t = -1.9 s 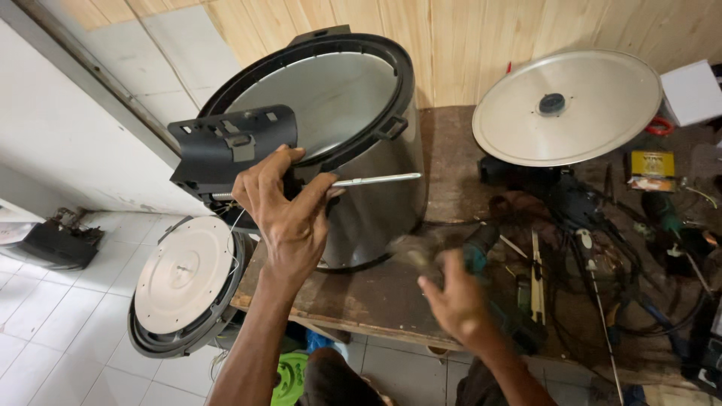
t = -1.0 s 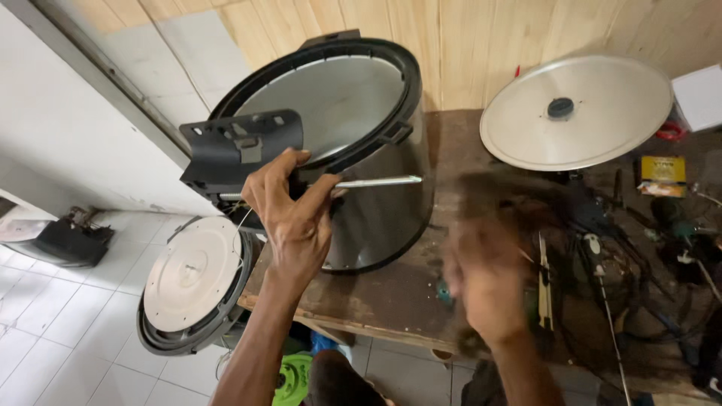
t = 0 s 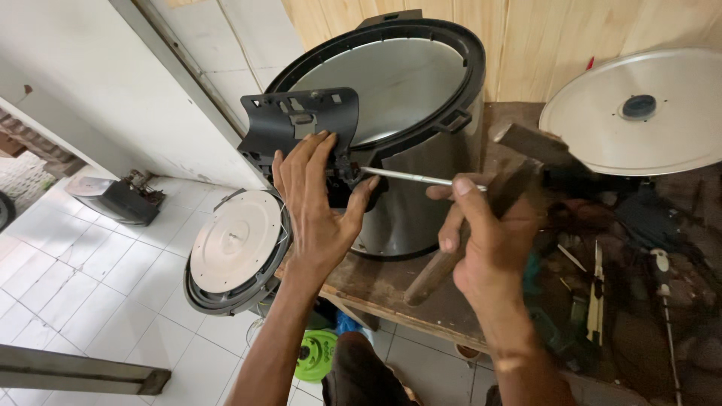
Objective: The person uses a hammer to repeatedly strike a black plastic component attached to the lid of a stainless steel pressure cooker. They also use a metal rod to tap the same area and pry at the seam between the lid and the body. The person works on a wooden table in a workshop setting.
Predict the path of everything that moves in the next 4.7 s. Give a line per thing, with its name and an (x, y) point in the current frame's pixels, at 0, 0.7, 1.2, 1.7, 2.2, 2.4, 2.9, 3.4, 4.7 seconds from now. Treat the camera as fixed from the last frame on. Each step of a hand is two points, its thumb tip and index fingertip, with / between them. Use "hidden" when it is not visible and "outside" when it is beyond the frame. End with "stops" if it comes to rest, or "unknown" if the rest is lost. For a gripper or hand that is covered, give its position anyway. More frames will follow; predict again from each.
wooden-handled hammer: (505, 186) (496, 188) (500, 185) (553, 244) (507, 217) (502, 196) (505, 195) (503, 193) (514, 220)
thin silver metal rod: (420, 178) (418, 182) (424, 180) (421, 185) (424, 193) (419, 182) (415, 182) (419, 181) (421, 170)
left hand: (373, 185)/(336, 146) (384, 181)/(374, 165) (389, 179)/(386, 172) (372, 172)/(379, 166) (374, 170)/(375, 171) (383, 180)/(378, 159) (381, 180)/(367, 159) (387, 178)/(380, 165) (372, 177)/(375, 168)
right hand: (462, 186)/(456, 200) (451, 195)/(447, 193) (452, 189)/(448, 186) (530, 247)/(505, 263) (461, 224)/(462, 218) (457, 186)/(449, 207) (459, 185)/(455, 199) (457, 185)/(453, 197) (513, 239)/(499, 242)

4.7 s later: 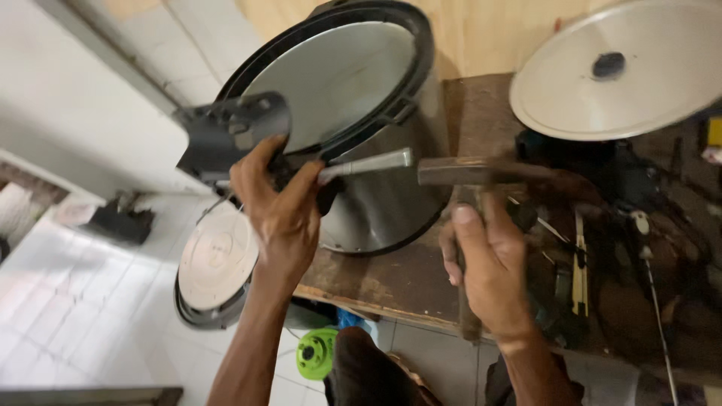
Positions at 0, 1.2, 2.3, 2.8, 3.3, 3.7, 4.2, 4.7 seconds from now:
stainless steel cooker with black hinge: (344, 124) (335, 130) (337, 131) (340, 129) (340, 128) (335, 139) (327, 139) (336, 155)
wooden-handled hammer: (472, 203) (439, 170) (468, 205) (514, 217) (447, 198) (511, 226) (501, 290) (485, 278)
thin silver metal rod: (367, 165) (362, 178) (368, 179) (366, 179) (369, 187) (431, 186) (449, 254) (449, 270)
left hand: (315, 181)/(318, 170) (331, 181)/(312, 161) (315, 177)/(322, 170) (313, 181)/(318, 172) (327, 179)/(322, 175) (219, 201)/(158, 188) (215, 200)/(211, 191) (277, 238)/(256, 227)
right hand: (473, 223)/(459, 228) (393, 176)/(390, 188) (463, 220)/(454, 228) (494, 258)/(478, 276) (399, 205)/(399, 205) (473, 224)/(480, 245) (476, 279)/(484, 284) (462, 281)/(479, 276)

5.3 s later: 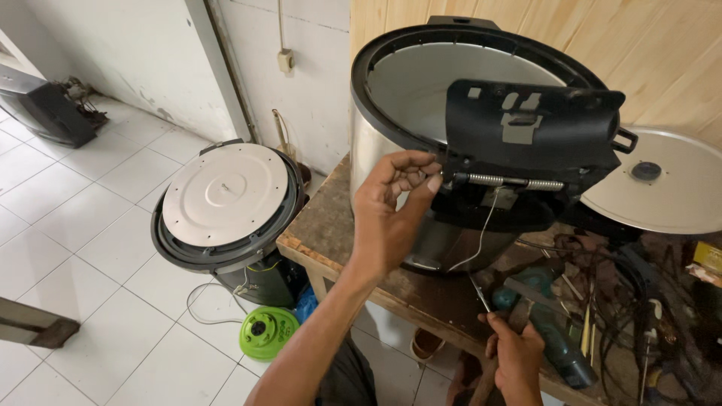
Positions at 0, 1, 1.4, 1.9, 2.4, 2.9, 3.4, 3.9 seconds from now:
stainless steel cooker with black hinge: (479, 147) (479, 152) (476, 153) (476, 152) (477, 153) (485, 147) (467, 131) (526, 154)
wooden-handled hammer: (517, 321) (504, 326) (503, 324) (503, 322) (503, 325) (517, 347) (527, 367) (492, 358)
thin silver metal rod: (482, 298) (476, 299) (476, 299) (475, 297) (475, 298) (497, 302) (505, 308) (458, 326)
left hand: (435, 186)/(431, 166) (447, 159)/(444, 108) (467, 162)/(469, 131) (464, 152)/(462, 129) (466, 146)/(458, 123) (480, 189)/(469, 158) (377, 158)/(360, 124) (447, 296)/(445, 300)
right hand: (493, 321)/(503, 323) (484, 326)/(488, 329) (483, 328)/(488, 329) (483, 327)/(487, 330) (481, 328)/(481, 330) (497, 340)/(483, 342) (500, 347)/(500, 351) (459, 366)/(462, 369)

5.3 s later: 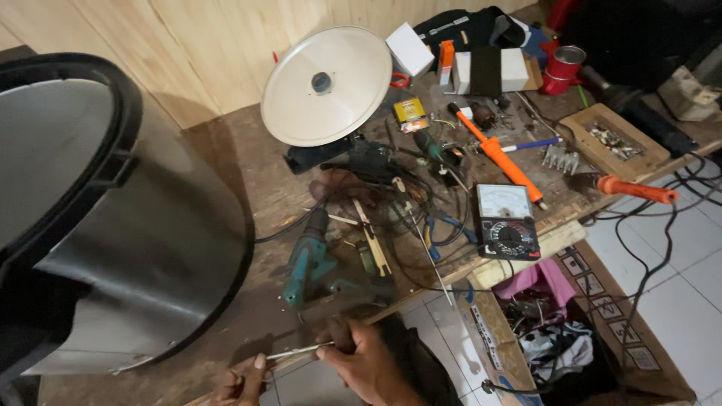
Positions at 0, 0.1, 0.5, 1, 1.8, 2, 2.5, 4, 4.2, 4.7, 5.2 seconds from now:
wooden-handled hammer: (341, 333) (340, 331) (332, 327) (333, 313) (343, 243) (355, 238) (355, 238) hidden (296, 279) (264, 233) (285, 219)
thin silver metal rod: (297, 352) (296, 350) (287, 349) (301, 335) (273, 300) (272, 300) (273, 301) (239, 329) stops
long flat metal file: hidden hidden hidden hidden hidden hidden hidden (293, 308) (235, 282) (116, 261) (102, 263)
left hand: (261, 363)/(261, 367) (260, 363)/(262, 368) (255, 367)/(255, 370) (287, 366)/(286, 353) (266, 324)/(263, 312) (266, 324)/(264, 313) (265, 323)/(264, 313) (289, 337)/(286, 294) (225, 301)/(231, 309) (140, 256)/(140, 233) (134, 237)/(121, 234)
right hand: (321, 356)/(327, 354) (319, 354)/(329, 357) (310, 347)/(316, 349) (312, 333)/(323, 341) (349, 262)/(340, 240) (377, 257)/(370, 248) (397, 243)/(399, 251) (291, 339)/(284, 332) (284, 274)/(276, 265) (213, 247)/(208, 236) (268, 236)/(270, 200)

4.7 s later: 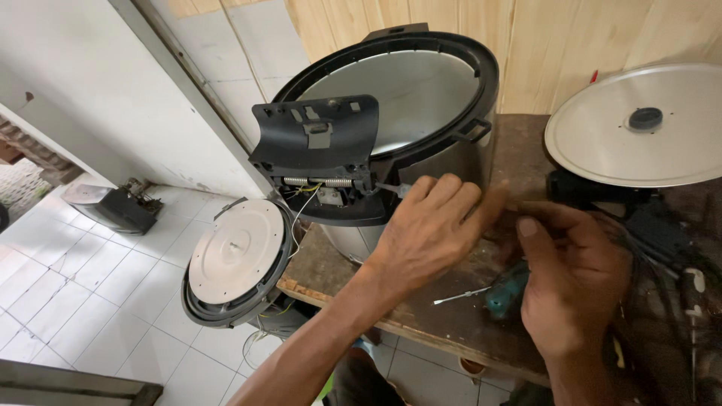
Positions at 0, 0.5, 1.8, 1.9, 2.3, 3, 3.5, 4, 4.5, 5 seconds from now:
wooden-handled hammer: (587, 242) (597, 241) (612, 281) (597, 278) (617, 305) (611, 288) (608, 290) (692, 331) (623, 313) (597, 304)
long flat metal file: (474, 200) (469, 197) (492, 198) (478, 192) (470, 195) (470, 198) (473, 194) (483, 199) (462, 209) (453, 207)
left hand: (492, 205)/(502, 189) (499, 190)/(495, 184) (480, 189)/(487, 194) (476, 195)/(479, 194) (461, 184)/(478, 187) (473, 186)/(478, 193) (464, 182)/(478, 186) (433, 194)/(474, 193) (455, 206)/(461, 196) (428, 198)/(447, 197)
right hand: (526, 227)/(524, 216) (563, 245)/(578, 215) (620, 297)/(565, 303) (604, 297)/(589, 293) (647, 308)/(593, 291) (619, 303)/(573, 299) (613, 300)/(578, 296) outside/(637, 333) (647, 328)/(584, 281) (615, 321)/(564, 314)

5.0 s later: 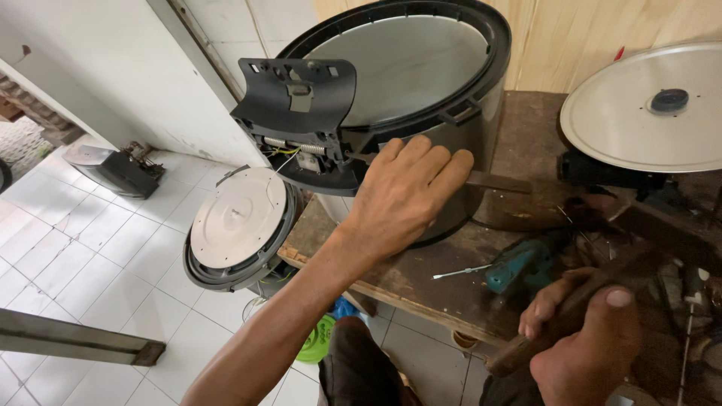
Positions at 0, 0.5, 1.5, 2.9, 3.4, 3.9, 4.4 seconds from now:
wooden-handled hammer: (604, 282) (597, 308) (596, 345) (599, 331) (577, 305) (501, 186) (505, 216)
long flat metal file: (465, 177) (464, 192) (423, 185) (417, 175) (413, 190) (410, 188) (413, 205)
left hand: (439, 167)/(459, 167) (439, 181)/(457, 183) (391, 175)/(412, 177) (384, 170)/(384, 172) (385, 170)/(389, 184) (384, 170)/(389, 181) (404, 192)/(404, 174)
right hand: (620, 300)/(567, 292) (558, 334)/(512, 334) (588, 356)/(562, 347) (572, 337)/(551, 343) (540, 296)/(557, 267) (450, 205)/(461, 209) (442, 220)/(451, 233)

